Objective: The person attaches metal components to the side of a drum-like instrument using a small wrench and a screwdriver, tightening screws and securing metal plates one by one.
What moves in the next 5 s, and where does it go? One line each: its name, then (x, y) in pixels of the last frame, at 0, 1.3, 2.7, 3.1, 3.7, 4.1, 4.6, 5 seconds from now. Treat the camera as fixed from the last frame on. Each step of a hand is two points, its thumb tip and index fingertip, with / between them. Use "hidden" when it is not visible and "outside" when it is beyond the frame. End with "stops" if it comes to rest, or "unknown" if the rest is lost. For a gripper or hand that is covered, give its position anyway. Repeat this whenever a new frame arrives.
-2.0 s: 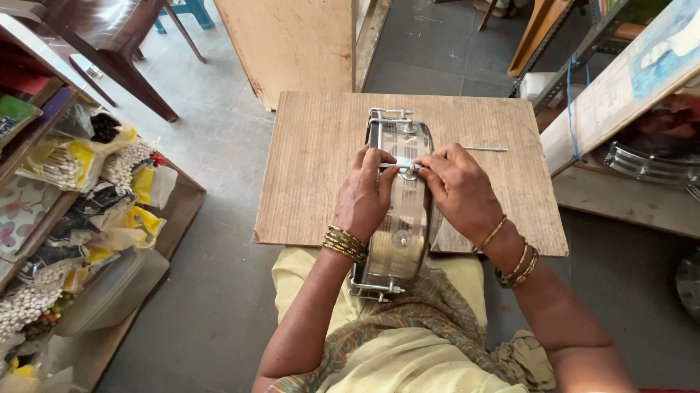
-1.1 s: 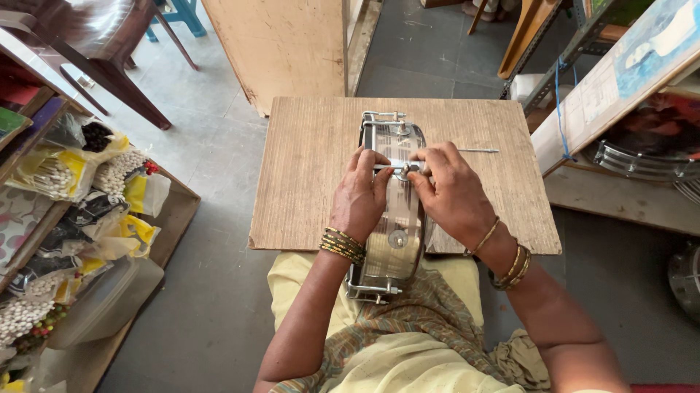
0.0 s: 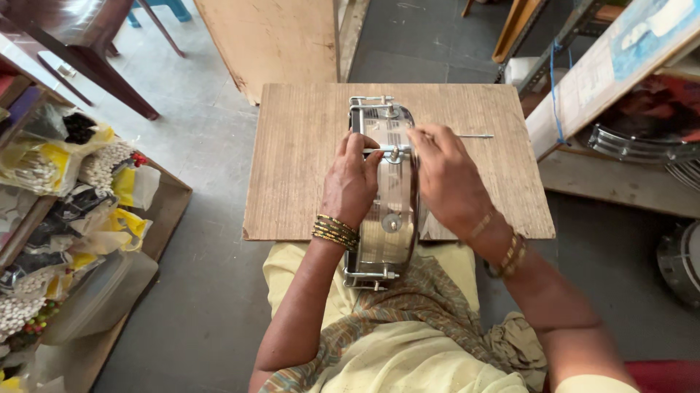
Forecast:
small steel nut: (405, 148) (406, 160) (408, 161) (407, 161) (410, 164) (410, 163) (410, 167) (420, 159)
right hand: (425, 160)/(409, 133) (413, 161)/(411, 149) (411, 166)/(411, 152) (411, 166)/(409, 153) (408, 170)/(408, 151) (410, 168)/(408, 155) (409, 172)/(412, 161) (423, 164)/(416, 150)

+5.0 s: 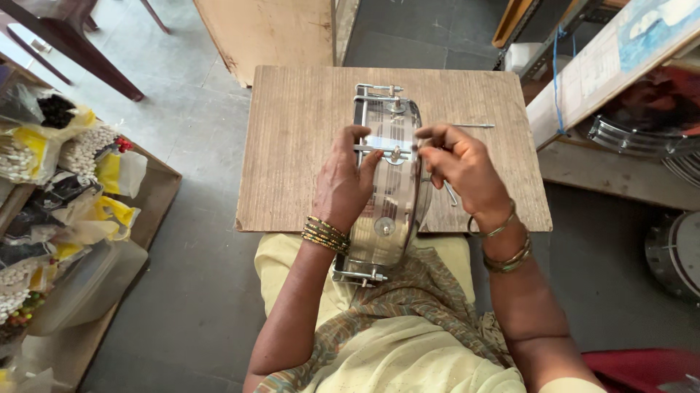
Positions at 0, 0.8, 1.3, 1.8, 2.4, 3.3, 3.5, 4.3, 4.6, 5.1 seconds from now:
chrome snare drum: (383, 188) (383, 185) (379, 188) (383, 193) (389, 187) (385, 182) (383, 184) (380, 197) (374, 206) (374, 208)
small open-ended steel wrench: hidden (471, 182) (471, 182) (471, 182) (474, 185) (475, 187) (473, 189) (512, 147) (479, 144) (426, 246)
hooked metal tension rod: (377, 148) (369, 136) (357, 132) (377, 76) (461, 179) (450, 169) stops
hooked metal tension rod: (376, 98) (376, 98) (376, 98) (376, 98) (376, 98) (376, 98) (376, 98) (376, 98) (369, 142) (373, 131)
small steel nut: (422, 148) hidden hidden hidden hidden (460, 192) stops
left hand: (379, 149)/(363, 128) (372, 141)/(340, 139) (353, 132)/(338, 134) (382, 153)/(347, 112) (371, 133)/(368, 102) (356, 129)/(350, 105) (352, 131)/(346, 107) (349, 150)/(352, 122) (367, 147)/(358, 138) (376, 134)/(361, 129)
right hand: (425, 153)/(417, 139) (402, 149)/(402, 137) (366, 142)/(369, 131) (383, 98)/(383, 97) (468, 186)/(469, 190) (481, 193)/(481, 191) (479, 200)/(483, 196) (493, 151)/(493, 150) (468, 142)/(457, 139) (419, 228)/(410, 238)

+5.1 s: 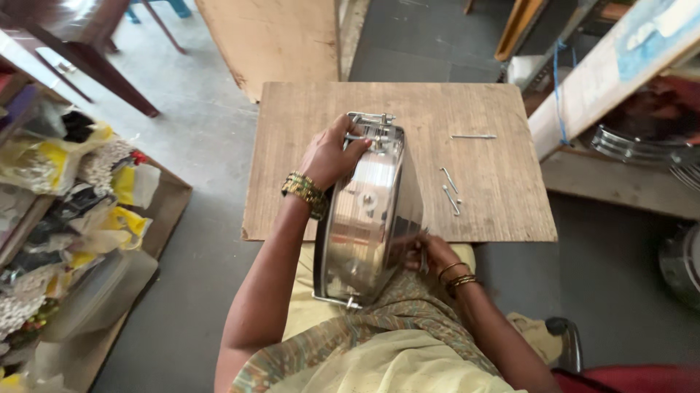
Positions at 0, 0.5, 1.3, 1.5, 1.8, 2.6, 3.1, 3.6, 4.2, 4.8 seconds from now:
chrome snare drum: (367, 212) (371, 203) (373, 183) (377, 178) (378, 178) (377, 174) (397, 181) (401, 181) (398, 177) (396, 177)
small open-ended steel wrench: (423, 251) (430, 224) (441, 177) (467, 143) (430, 127) (397, 134) (418, 191) (459, 166) (425, 125) (406, 192)
hooked metal tension rod: (363, 138) (349, 130) (369, 167) (372, 162) (377, 161) (380, 162) (397, 164) (397, 159) stops
small steel nut: (384, 140) (384, 140) (384, 140) (384, 140) (384, 140) (399, 159) (418, 169) stops
left hand: (368, 141)/(354, 136) (358, 130)/(342, 126) (364, 171)/(354, 164) (369, 165)/(359, 159) (373, 164)/(363, 158) (378, 167)/(367, 159) (398, 164)/(390, 156) (394, 161)/(387, 152) stops
right hand: (417, 234)/(408, 244) (402, 236)/(395, 237) (437, 168)/(445, 179) (470, 124)/(472, 112) (440, 97)/(440, 90) (399, 121)/(400, 108) (414, 215)/(419, 221) (483, 167)/(478, 152) (429, 86)/(424, 95) (396, 226)/(390, 224)

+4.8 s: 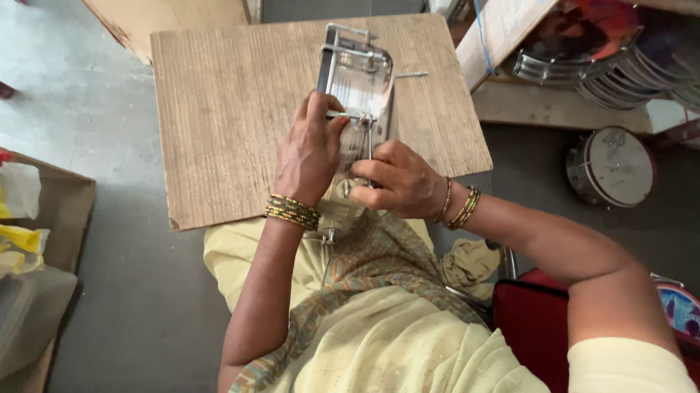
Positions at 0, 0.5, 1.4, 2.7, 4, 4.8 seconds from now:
small open-ended steel wrench: (370, 153) (396, 62) (367, 143) (366, 120) (362, 136) (371, 78)
right hand: (363, 192)/(358, 193) (406, 16)/(395, 12) (362, 174)/(355, 175) (358, 158)/(351, 162) (357, 179)/(355, 182) (363, 51)/(355, 52)

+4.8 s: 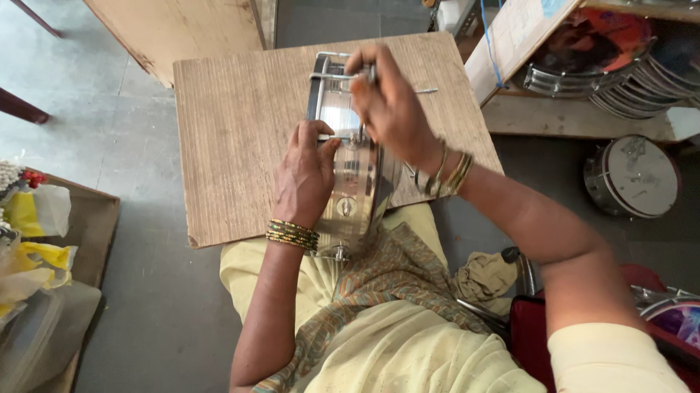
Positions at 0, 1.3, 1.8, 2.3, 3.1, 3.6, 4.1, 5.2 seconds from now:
small open-ended steel wrench: (366, 104) (405, 110) (371, 106) (383, 83) (439, 86) (437, 152) (435, 144) (435, 144)
hooked metal tension rod: (337, 138) (336, 133) (338, 141) (338, 135) (333, 135) (334, 137) (351, 140) (327, 141)
small steel nut: (360, 139) (362, 133) (363, 141) (363, 135) (357, 136) (357, 136) (378, 136) (366, 140)
left hand: (336, 140)/(324, 130) (334, 137)/(323, 128) (336, 143)/(324, 131) (338, 139)/(325, 130) (332, 137)/(321, 126) (333, 138)/(324, 132) (347, 141)/(336, 135) (330, 147)/(301, 135)
right hand: (357, 79)/(351, 80) (389, 113)/(385, 106) (363, 78)/(357, 80) (379, 43)/(373, 47) (434, 80)/(434, 77) (429, 154)/(427, 152) (387, 137)/(380, 123) (363, 148)/(366, 131)

